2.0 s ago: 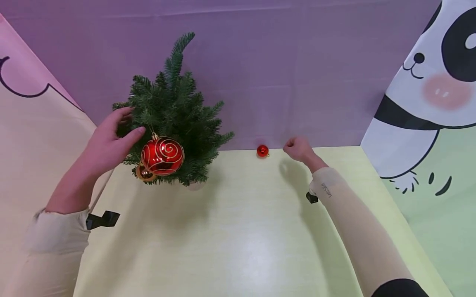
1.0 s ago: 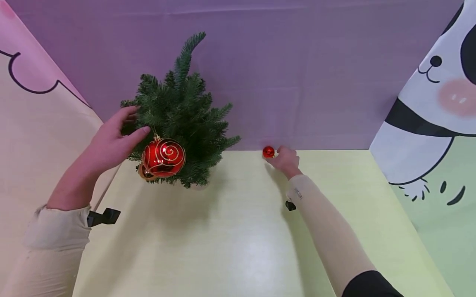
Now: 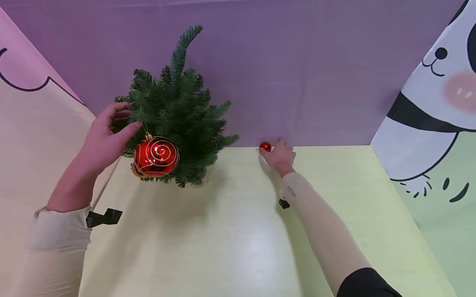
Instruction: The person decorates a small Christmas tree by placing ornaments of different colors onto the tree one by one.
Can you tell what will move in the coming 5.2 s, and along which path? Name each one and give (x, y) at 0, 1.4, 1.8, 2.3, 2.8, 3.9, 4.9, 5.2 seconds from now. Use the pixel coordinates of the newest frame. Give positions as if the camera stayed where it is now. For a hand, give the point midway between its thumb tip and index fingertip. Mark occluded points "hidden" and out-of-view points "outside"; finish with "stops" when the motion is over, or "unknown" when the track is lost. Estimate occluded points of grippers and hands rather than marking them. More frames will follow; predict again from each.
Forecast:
small red ball ornament: (266, 148) (263, 141) (265, 139) (271, 138) (273, 142) (278, 145) (274, 131) (274, 126)
left hand: (131, 113) (132, 128) (132, 130) (131, 130) (128, 128) (128, 135) stops
right hand: (263, 146) (253, 144) (255, 142) (262, 141) (264, 146) (267, 150) (262, 138) (261, 133)

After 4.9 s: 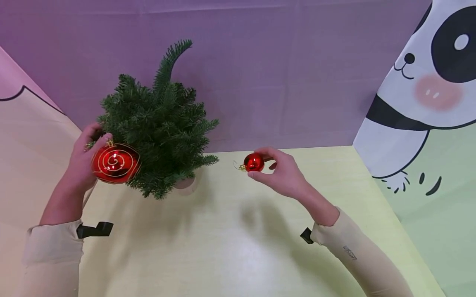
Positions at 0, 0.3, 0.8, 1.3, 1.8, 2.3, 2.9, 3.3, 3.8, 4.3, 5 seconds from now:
small red ball ornament: (254, 163) (252, 158) (247, 151) (241, 148) (234, 144) (226, 142) (218, 140) (213, 140) (210, 142) (207, 142) (207, 145)
left hand: (107, 133) (108, 133) (107, 134) (107, 134) (107, 135) (106, 135) (106, 135) (103, 135) (98, 134) (89, 140) (114, 165)
right hand: (245, 164) (243, 160) (238, 153) (232, 150) (225, 148) (217, 145) (209, 144) (205, 144) (201, 145) (199, 145) (197, 148)

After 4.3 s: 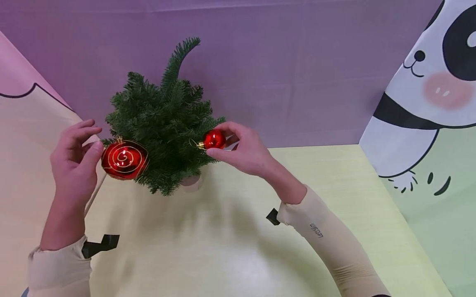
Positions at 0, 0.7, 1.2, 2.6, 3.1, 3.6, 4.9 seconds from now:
small red ball ornament: (214, 140) (213, 142) (212, 144) (206, 153) (207, 155) (207, 155) (203, 165)
left hand: (99, 137) (125, 161) (160, 179) (179, 154) (183, 158) (191, 169) (177, 156)
right hand: (206, 143) (204, 146) (203, 146) (198, 153) (199, 156) (199, 157) (196, 164)

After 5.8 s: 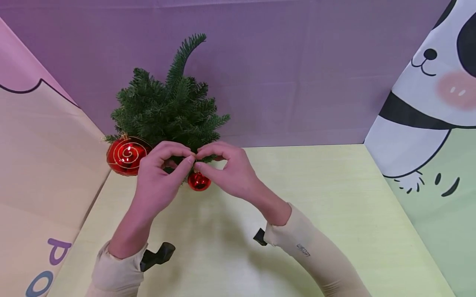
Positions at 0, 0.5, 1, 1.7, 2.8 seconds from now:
small red ball ornament: (199, 179) (206, 172) (206, 165) (204, 152) (206, 146)
left hand: (188, 158) (190, 158) (192, 153) (187, 134) (183, 128)
right hand: (191, 162) (196, 155) (199, 148) (199, 135) (195, 128)

